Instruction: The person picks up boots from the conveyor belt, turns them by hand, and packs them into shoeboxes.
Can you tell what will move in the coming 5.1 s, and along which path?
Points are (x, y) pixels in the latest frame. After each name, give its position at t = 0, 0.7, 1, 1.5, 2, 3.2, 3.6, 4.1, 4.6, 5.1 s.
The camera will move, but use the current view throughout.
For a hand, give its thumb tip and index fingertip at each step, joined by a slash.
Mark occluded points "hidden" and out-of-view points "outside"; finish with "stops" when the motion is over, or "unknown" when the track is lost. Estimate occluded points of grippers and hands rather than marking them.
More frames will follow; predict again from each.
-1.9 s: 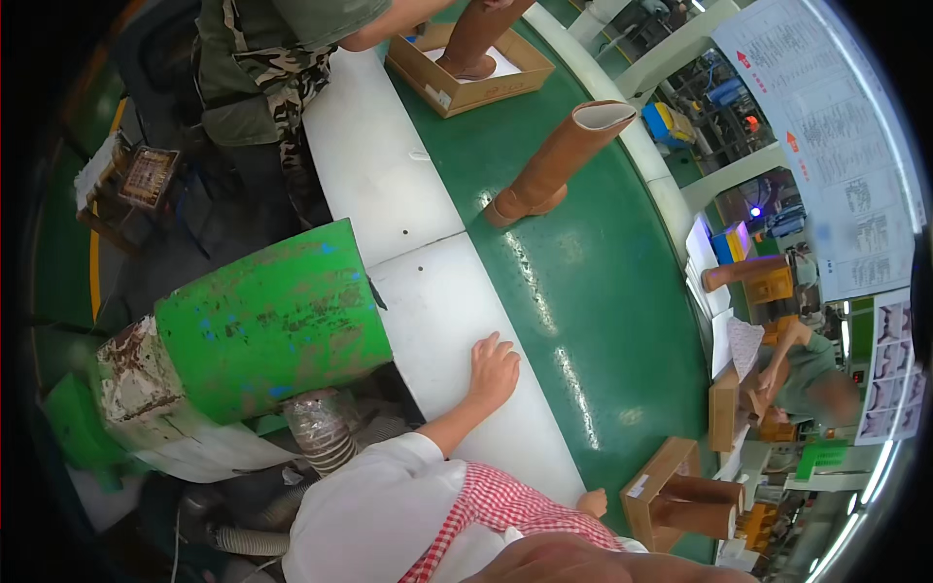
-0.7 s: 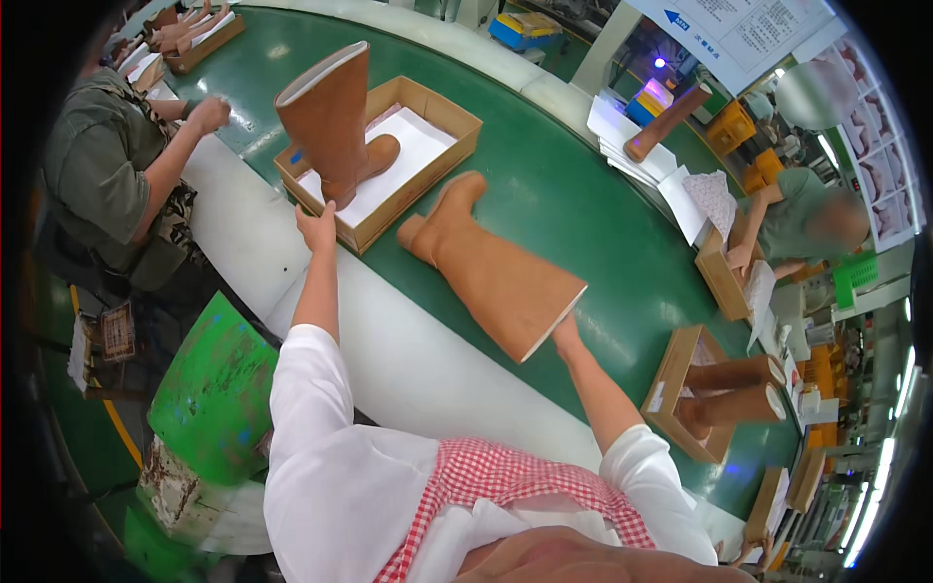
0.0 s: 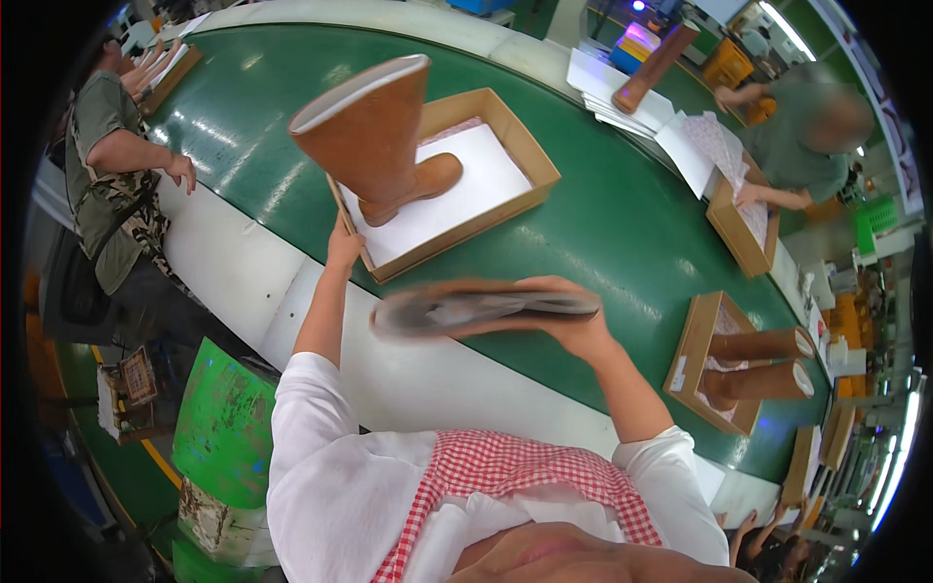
tall brown boot: (481, 309) (713, 427) (649, 417) (644, 455) (662, 484) (676, 427) (703, 417) stops
tall brown boot: (375, 146) (375, 146) (375, 146) (375, 146) (375, 146) (565, 228) (624, 230) (675, 250) (653, 267) (651, 300)
cardboard shoebox with white paper: (445, 182) (582, 344) (608, 343) stops
left hand: (361, 238)/(347, 206) (526, 327)/(515, 284) (561, 438)/(567, 380) (560, 449)/(561, 414) (597, 464)/(592, 412) (565, 316)/(562, 262) (617, 312)/(609, 265) (661, 326)/(646, 263) (648, 334)/(640, 289) (655, 326)/(652, 292)
right hand: (527, 317)/(526, 290) (742, 395)/(752, 367) (701, 403)/(707, 363) (633, 435)/(638, 400) (637, 476)/(656, 428) (617, 386)/(622, 359) (649, 339)/(656, 322) (641, 327)/(650, 292) (692, 316)/(695, 288) (723, 316)/(715, 289)

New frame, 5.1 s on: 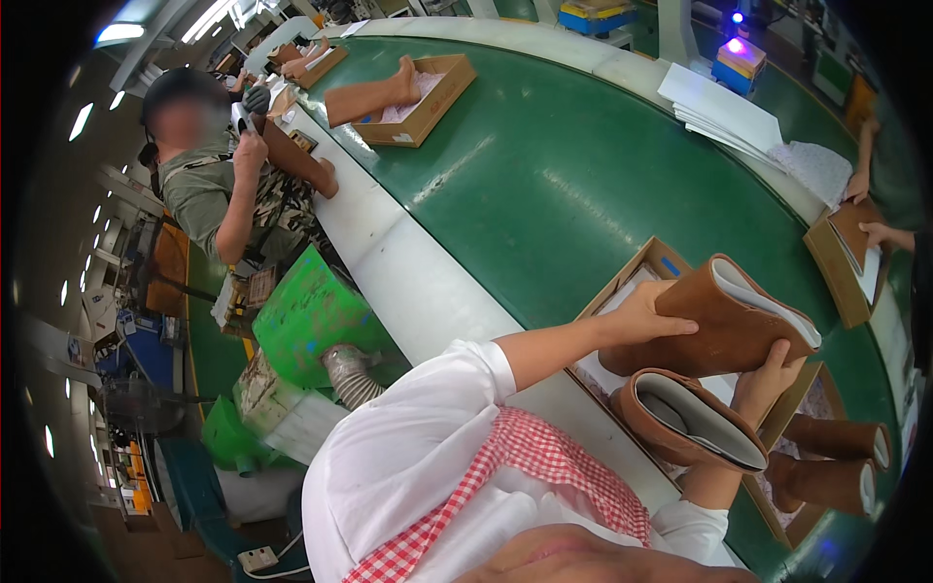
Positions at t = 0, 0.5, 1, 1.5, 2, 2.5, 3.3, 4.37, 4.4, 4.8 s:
tall brown boot: (722, 324) (718, 313) (745, 313) stops
cardboard shoebox with white paper: (678, 364) (678, 364) (672, 369) (680, 372) (703, 352) (662, 389) stops
left hand: (692, 331)/(702, 295) (701, 291)/(714, 244) (597, 338)/(592, 311) (605, 334)/(602, 318) (649, 304)/(642, 308) (475, 294)/(456, 277) (458, 303)/(438, 289) stops
right hand: (787, 347)/(792, 319) (767, 349)/(776, 334) (714, 462)/(721, 461) (725, 481)/(739, 471) (774, 441)/(783, 429) (664, 471)/(670, 464) (580, 437)/(546, 406) outside/(738, 578) outside/(752, 575) outside

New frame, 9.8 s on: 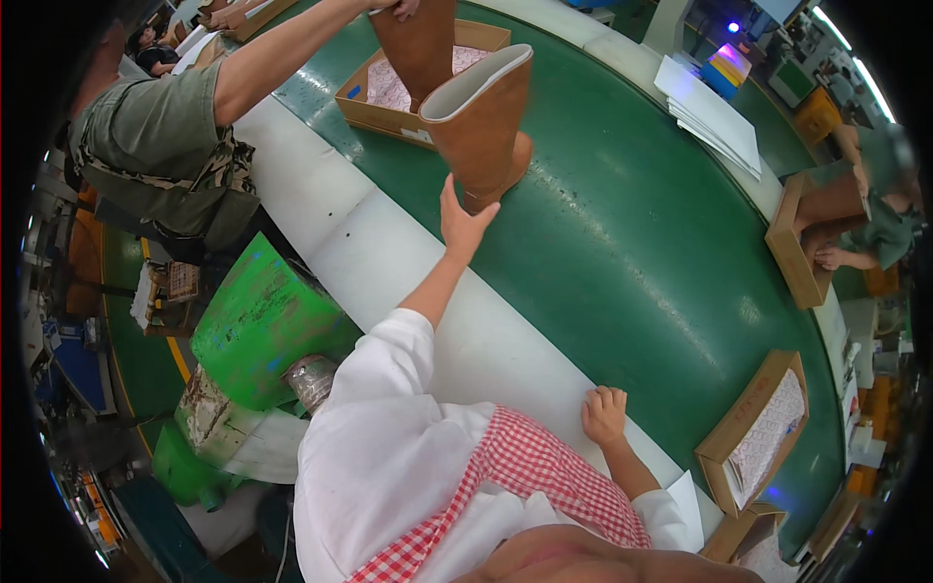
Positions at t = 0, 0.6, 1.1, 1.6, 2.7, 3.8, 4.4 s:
tall brown boot: (481, 131) (518, 176) (597, 317) (591, 334) (617, 296) (702, 322) (788, 304)
cardboard shoebox with pink patterned paper: (415, 85) (415, 85) (415, 85) (415, 85) (415, 85) (539, 150) (626, 299)
left hand: (495, 205)/(458, 179) (511, 223)/(506, 200) (546, 353)/(552, 322) (556, 361)/(562, 321) (621, 265)/(624, 236) (507, 216)/(523, 211) (538, 331)/(545, 331)
right hand: (587, 404)/(591, 393) (587, 395)/(599, 382) (556, 367)/(601, 336) (600, 351)/(628, 336) (616, 338)/(629, 326) (704, 352)/(717, 344) (791, 325)/(809, 322)

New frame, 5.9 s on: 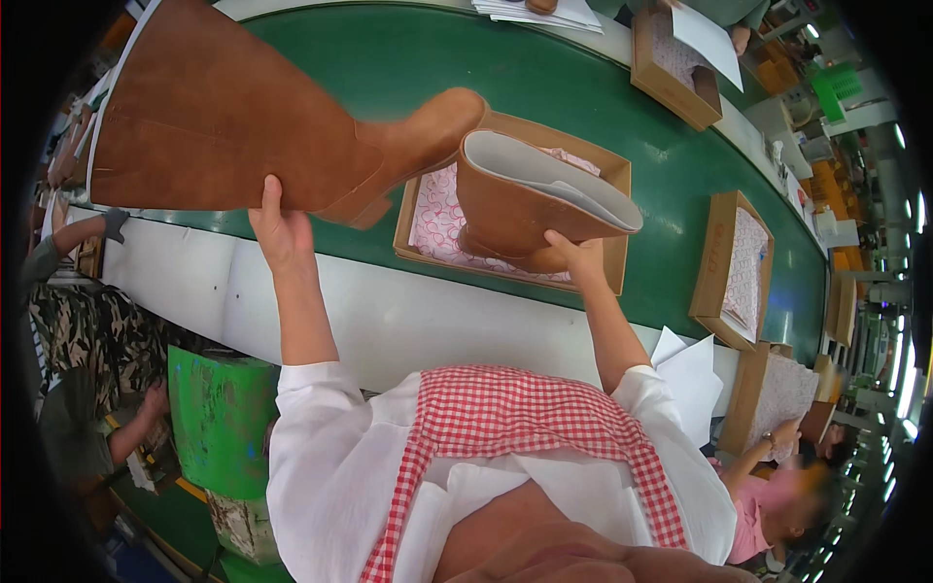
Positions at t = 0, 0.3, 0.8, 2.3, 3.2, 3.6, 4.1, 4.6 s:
tall brown boot: (532, 204) (524, 209) (554, 211) (554, 211) (561, 219) (688, 162) stops
tall brown boot: (255, 131) (199, 208) (364, 318) (521, 504) (403, 69) (577, 223) (701, 228) (701, 228)
cardboard shoebox with pink patterned paper: (510, 204) (510, 204) (510, 204) (510, 204) (510, 204) (510, 204) (510, 204) (605, 215)
left hand: (268, 174)/(257, 156) (213, 258)/(213, 229) (368, 326)/(356, 281) (412, 379)/(402, 324) (277, 132)/(249, 96) (476, 188)/(476, 162) (413, 233)/(399, 212) (502, 228)/(490, 212)
right hand: (546, 230)/(560, 201) (555, 257)/(568, 250) (413, 359)/(433, 283) (527, 336)/(528, 329) (577, 245)/(598, 219) (563, 267)/(580, 247) (571, 319)/(553, 325) (581, 278)/(562, 278)

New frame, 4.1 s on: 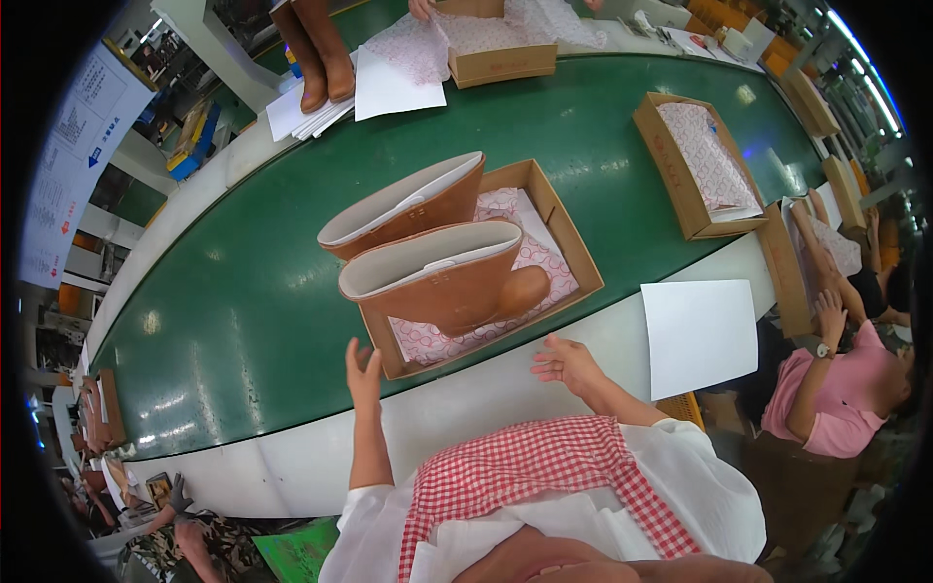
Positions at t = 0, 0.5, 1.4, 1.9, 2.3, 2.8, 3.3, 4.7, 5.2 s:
cardboard shoebox with pink patterned paper: (469, 274) (516, 222) (589, 165) stops
left hand: (373, 351)/(354, 338) (445, 294)/(431, 284) (319, 391)/(295, 385) (303, 425)/(285, 432) (305, 424)/(283, 429) (299, 424)/(280, 424) (333, 426)/(313, 418) (471, 443)/(469, 426) (461, 465)/(466, 451)
right hand: (552, 334)/(546, 346) (544, 287)/(531, 296) (555, 322)/(549, 313) (549, 316)/(551, 305) (544, 317)/(545, 305) (534, 320)/(537, 309) (552, 321)/(556, 305) (568, 321)/(572, 306) (564, 320)/(569, 305)

